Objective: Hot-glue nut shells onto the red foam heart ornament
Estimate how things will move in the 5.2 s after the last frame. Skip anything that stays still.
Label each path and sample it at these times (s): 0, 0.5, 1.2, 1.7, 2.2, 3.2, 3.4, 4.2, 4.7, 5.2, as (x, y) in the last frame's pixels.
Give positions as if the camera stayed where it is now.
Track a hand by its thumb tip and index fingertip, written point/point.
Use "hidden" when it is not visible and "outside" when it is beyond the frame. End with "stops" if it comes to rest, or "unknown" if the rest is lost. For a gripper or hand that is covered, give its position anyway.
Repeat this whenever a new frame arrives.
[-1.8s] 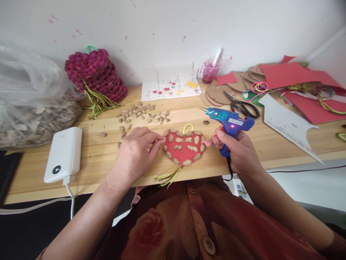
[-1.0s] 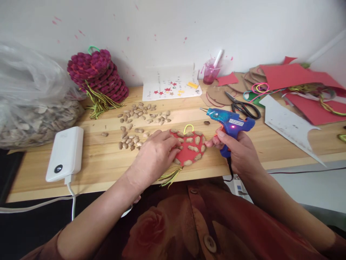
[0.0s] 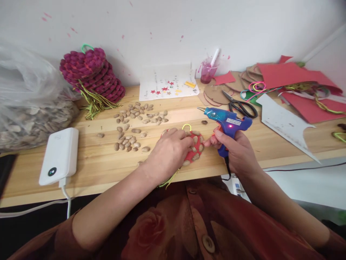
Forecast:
tan nut shell: (192, 149) (190, 151) (176, 148) (176, 148) (176, 148) hidden hidden hidden hidden hidden
brown nut shell: hidden hidden (142, 165) (142, 165) (142, 165) (142, 165) (142, 165) (142, 165) (140, 150) (142, 151)
left hand: (192, 146)/(194, 147) (191, 149)/(192, 148) (147, 135)/(151, 137) (134, 130)/(133, 135) (124, 130)/(131, 128) (177, 146)/(177, 148) (178, 147)/(176, 148) (137, 152)/(132, 150) (133, 141)/(135, 144) (133, 142)/(136, 144)

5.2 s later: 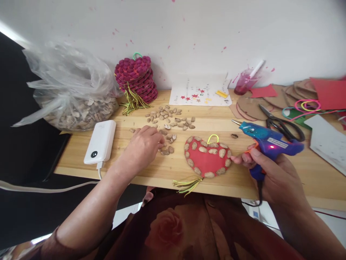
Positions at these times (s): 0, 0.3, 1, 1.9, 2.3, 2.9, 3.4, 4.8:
left hand: (160, 142)/(162, 145) (179, 144)/(178, 147) (206, 156)/(204, 158) (202, 154)/(201, 156) (197, 149)/(197, 150) (144, 132)/(148, 132) (152, 135)/(155, 137) (152, 132)/(156, 134)

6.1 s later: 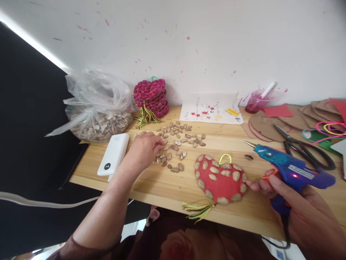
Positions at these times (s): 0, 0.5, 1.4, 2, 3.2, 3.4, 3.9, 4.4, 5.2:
left hand: (160, 145)/(163, 147) (165, 147)/(166, 148) (224, 184)/(222, 187) (222, 180)/(223, 182) (217, 179)/(219, 179) (222, 182)/(222, 184) (224, 181)/(224, 181) (204, 164)/(202, 166) (155, 145)/(156, 146)
right hand: (264, 179)/(269, 177) (265, 176)/(269, 179) (271, 176)/(271, 181) (271, 176)/(272, 182) (269, 175)/(272, 182) (269, 175)/(271, 182) (269, 175)/(270, 181) (270, 175)/(271, 180) (268, 174)/(271, 180)

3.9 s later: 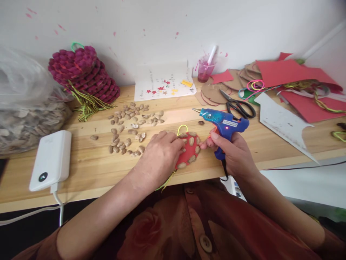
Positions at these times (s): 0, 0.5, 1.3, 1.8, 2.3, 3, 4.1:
left hand: (181, 149)/(182, 149) (158, 139)/(158, 142) (102, 135)/(107, 135) (98, 136)/(100, 137) (106, 141)/(113, 140) (109, 142)/(115, 140) (102, 144)/(106, 145)

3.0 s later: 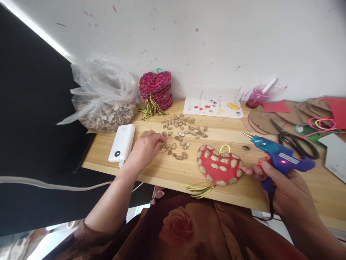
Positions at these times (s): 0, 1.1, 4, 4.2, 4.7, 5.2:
tan nut shell: (215, 166) (215, 166) (215, 166) (215, 166) (215, 167) (211, 173)
left hand: (160, 142)/(164, 142) (157, 142)/(158, 143) (202, 201)/(211, 211) (210, 164)/(212, 168) (212, 165)/(212, 167) (210, 170)/(210, 172)

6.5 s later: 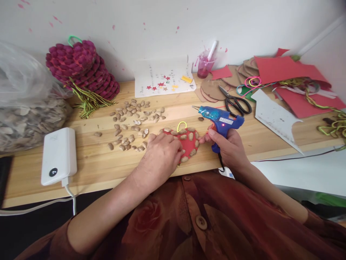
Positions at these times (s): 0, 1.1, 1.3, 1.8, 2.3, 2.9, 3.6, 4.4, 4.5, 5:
left hand: (179, 150)/(178, 153) (169, 149)/(170, 151) (157, 138)/(158, 140) (108, 126)/(113, 125) (121, 128)/(124, 125) (118, 125)/(121, 125) (117, 124)/(120, 124) (135, 123)/(140, 122) stops

